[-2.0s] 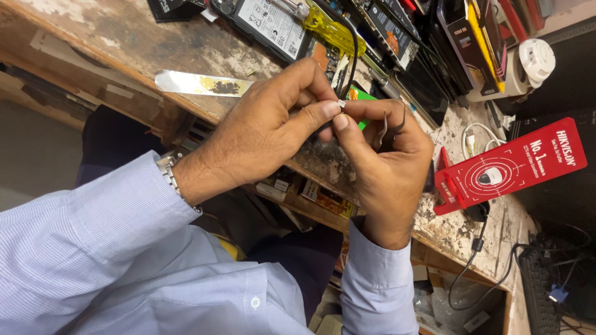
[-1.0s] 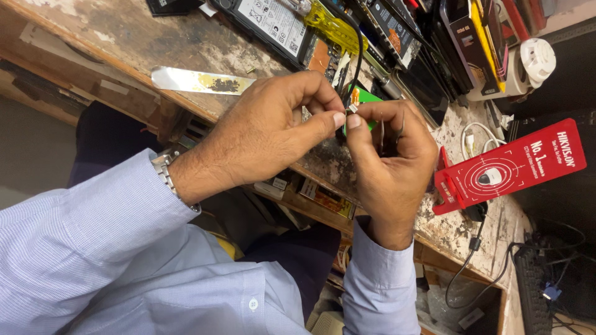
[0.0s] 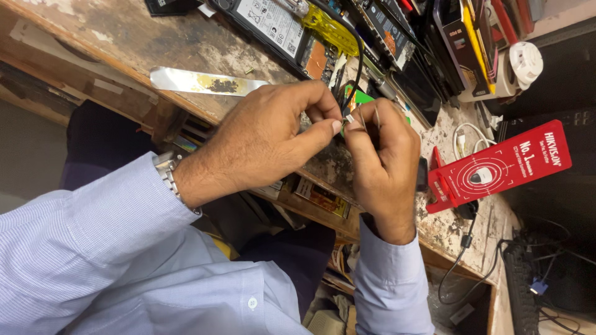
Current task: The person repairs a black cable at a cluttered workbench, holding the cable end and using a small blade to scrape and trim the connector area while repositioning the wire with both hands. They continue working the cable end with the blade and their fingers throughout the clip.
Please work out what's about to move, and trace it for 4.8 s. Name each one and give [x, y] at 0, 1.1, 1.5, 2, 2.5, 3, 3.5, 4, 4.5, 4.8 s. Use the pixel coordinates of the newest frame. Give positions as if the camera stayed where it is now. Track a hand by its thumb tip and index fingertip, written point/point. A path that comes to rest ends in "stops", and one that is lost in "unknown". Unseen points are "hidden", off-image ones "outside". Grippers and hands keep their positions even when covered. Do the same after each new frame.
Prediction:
curved metal tweezers: [376, 138] [385, 138] [389, 137] [383, 139] [376, 140] [393, 145] [377, 142] [404, 142] [379, 134] [385, 136]
right hand: [354, 125]/[358, 134] [372, 119]/[368, 133] [354, 126]/[363, 126] [365, 128]/[360, 139] [359, 127]/[365, 126] [368, 124]/[373, 123] [357, 131]/[364, 128] [375, 114]/[380, 125] [360, 122]/[367, 126] [382, 117]/[381, 127]

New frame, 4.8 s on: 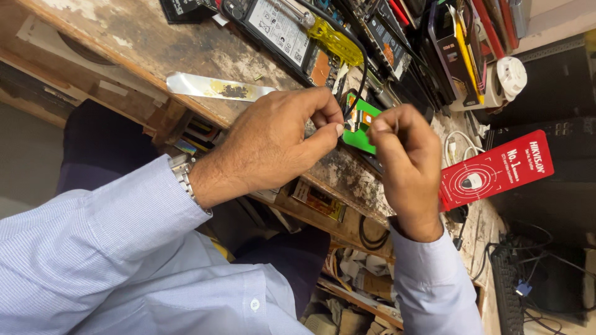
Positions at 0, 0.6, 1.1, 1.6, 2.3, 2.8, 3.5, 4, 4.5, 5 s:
black cable: [362, 81] [363, 81] [359, 78] [331, 100] [316, 106] [309, 108] [307, 107] [310, 101] [306, 101] [310, 97]
curved metal tweezers: [381, 142] [392, 146] [411, 135] [379, 149] [351, 149] [345, 141] [348, 142] [334, 130] [314, 145] [314, 148]
left hand: [337, 131]/[331, 125] [338, 131]/[331, 123] [331, 124]/[325, 122] [332, 88]/[331, 96] [312, 77]/[313, 85] [299, 66]/[304, 78] [304, 73]/[305, 82] [296, 65]/[301, 75] [295, 77]/[299, 79] [301, 90]/[303, 89]
right hand: [379, 124]/[377, 134] [372, 125]/[378, 128] [384, 112]/[392, 114] [365, 132]/[358, 123] [331, 132]/[364, 119] [331, 126]/[345, 125] [334, 126]/[354, 129] [320, 115]/[334, 106] [327, 114]/[318, 103] [322, 118]/[313, 114]

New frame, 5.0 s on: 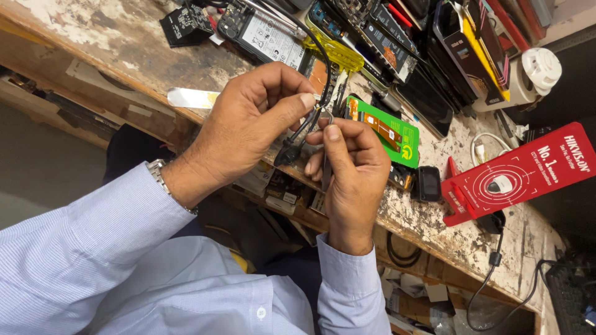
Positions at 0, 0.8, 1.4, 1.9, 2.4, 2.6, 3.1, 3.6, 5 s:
black cable: [319, 108] [317, 111] [329, 81] [327, 90] [321, 74] stops
flat metal blade: [197, 99] [197, 99] [197, 99] [197, 99] [197, 99] [197, 99] [247, 96] [262, 129] [306, 127]
curved metal tweezers: [327, 158] [343, 142] [342, 152] [346, 150] [341, 140] [341, 140] [341, 137] [349, 143] [332, 143]
left hand: [308, 101]/[311, 100] [302, 84]/[303, 83] [317, 123]/[321, 88] [318, 60]/[310, 32] [268, 54]/[264, 18] [242, 88]/[232, 61] [239, 88]/[231, 75] [254, 126]/[247, 116] [294, 116]/[294, 105]
right hand: [333, 127]/[325, 124] [328, 133]/[344, 124] [327, 133]/[339, 133] [332, 128]/[343, 129] [328, 119]/[339, 120] [327, 120]/[338, 121] [326, 117]/[337, 118] [334, 123]/[343, 121] [319, 136]/[321, 128]

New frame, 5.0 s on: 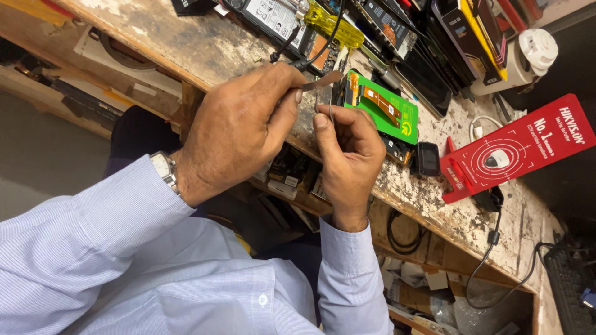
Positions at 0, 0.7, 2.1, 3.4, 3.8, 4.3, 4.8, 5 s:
flat metal blade: [309, 86] [307, 88] [308, 89] hidden [342, 87] [321, 87] [321, 85] [327, 109]
curved metal tweezers: [333, 126] [331, 123] [331, 125] [337, 148] [336, 152] [334, 136] [358, 122] [363, 134]
left hand: [296, 95]/[296, 84] [293, 99]/[294, 86] [296, 102]/[292, 91] [324, 95]/[315, 92] [329, 114]/[319, 98] [320, 95]/[319, 74] [314, 94]/[318, 80] [314, 115]/[319, 102]
right hand: [321, 118]/[322, 111] [318, 118]/[320, 110] [317, 117]/[319, 109] [352, 112]/[349, 108] [347, 112]/[345, 110] [339, 116]/[340, 113] [345, 120]/[345, 117] [346, 128]/[357, 117]

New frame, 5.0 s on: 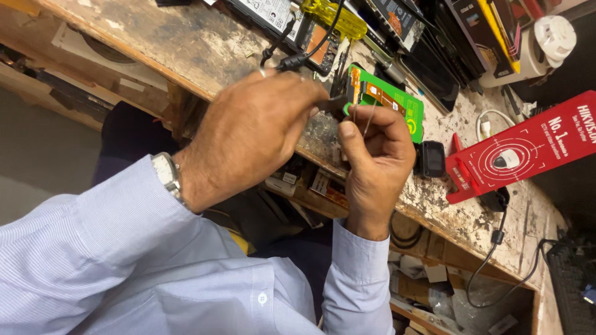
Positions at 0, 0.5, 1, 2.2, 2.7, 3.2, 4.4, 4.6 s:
black cable: [319, 46] [319, 46] [316, 48] [298, 68] [297, 66] [296, 66] [337, 58] [309, 89]
flat metal blade: [326, 104] [314, 113] [233, 27] stops
curved metal tweezers: [364, 130] [354, 130] [359, 128] [327, 69] [326, 65] [327, 65] [358, 151] [363, 166]
left hand: [313, 111]/[318, 96] [296, 107]/[312, 88] [285, 15]/[288, 2] [298, 28]/[303, 29] [297, 25]/[302, 29] [299, 26]/[303, 25] outside [317, 46]/[318, 54]
right hand: [346, 123]/[359, 112] [332, 129]/[365, 115] [344, 122]/[367, 112] [331, 66]/[333, 56] [328, 63]/[328, 55] [330, 61]/[330, 54] [299, 124]/[296, 112] [361, 157]/[365, 149]

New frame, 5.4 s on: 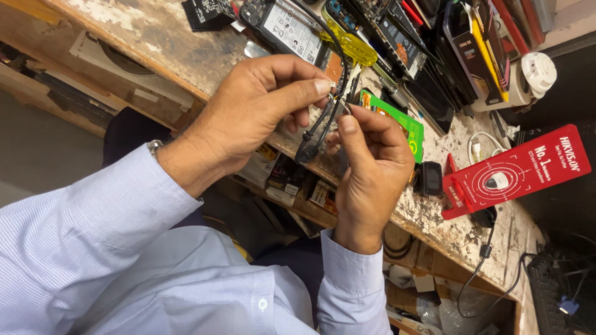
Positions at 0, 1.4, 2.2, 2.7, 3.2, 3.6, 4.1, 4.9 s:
black cable: [332, 114] [325, 129] [323, 130] [322, 131] [311, 121] [310, 120] [325, 130] [331, 143]
curved metal tweezers: [346, 116] [346, 143] [342, 143] [341, 144] [339, 144] [342, 140] [363, 111] [381, 115]
left hand: [321, 85]/[328, 90] [317, 85]/[314, 101] [315, 87]/[310, 101] [315, 89]/[311, 100] [313, 83]/[312, 95] [314, 81]/[314, 94] [321, 85]/[322, 90] [330, 99]/[326, 99]
right hand: [348, 120]/[356, 111] [343, 107]/[342, 106] [338, 108]/[337, 109] [338, 109]/[339, 110] [339, 110]/[337, 106] [349, 104]/[344, 102] [334, 97]/[336, 96] [352, 102]/[357, 90]

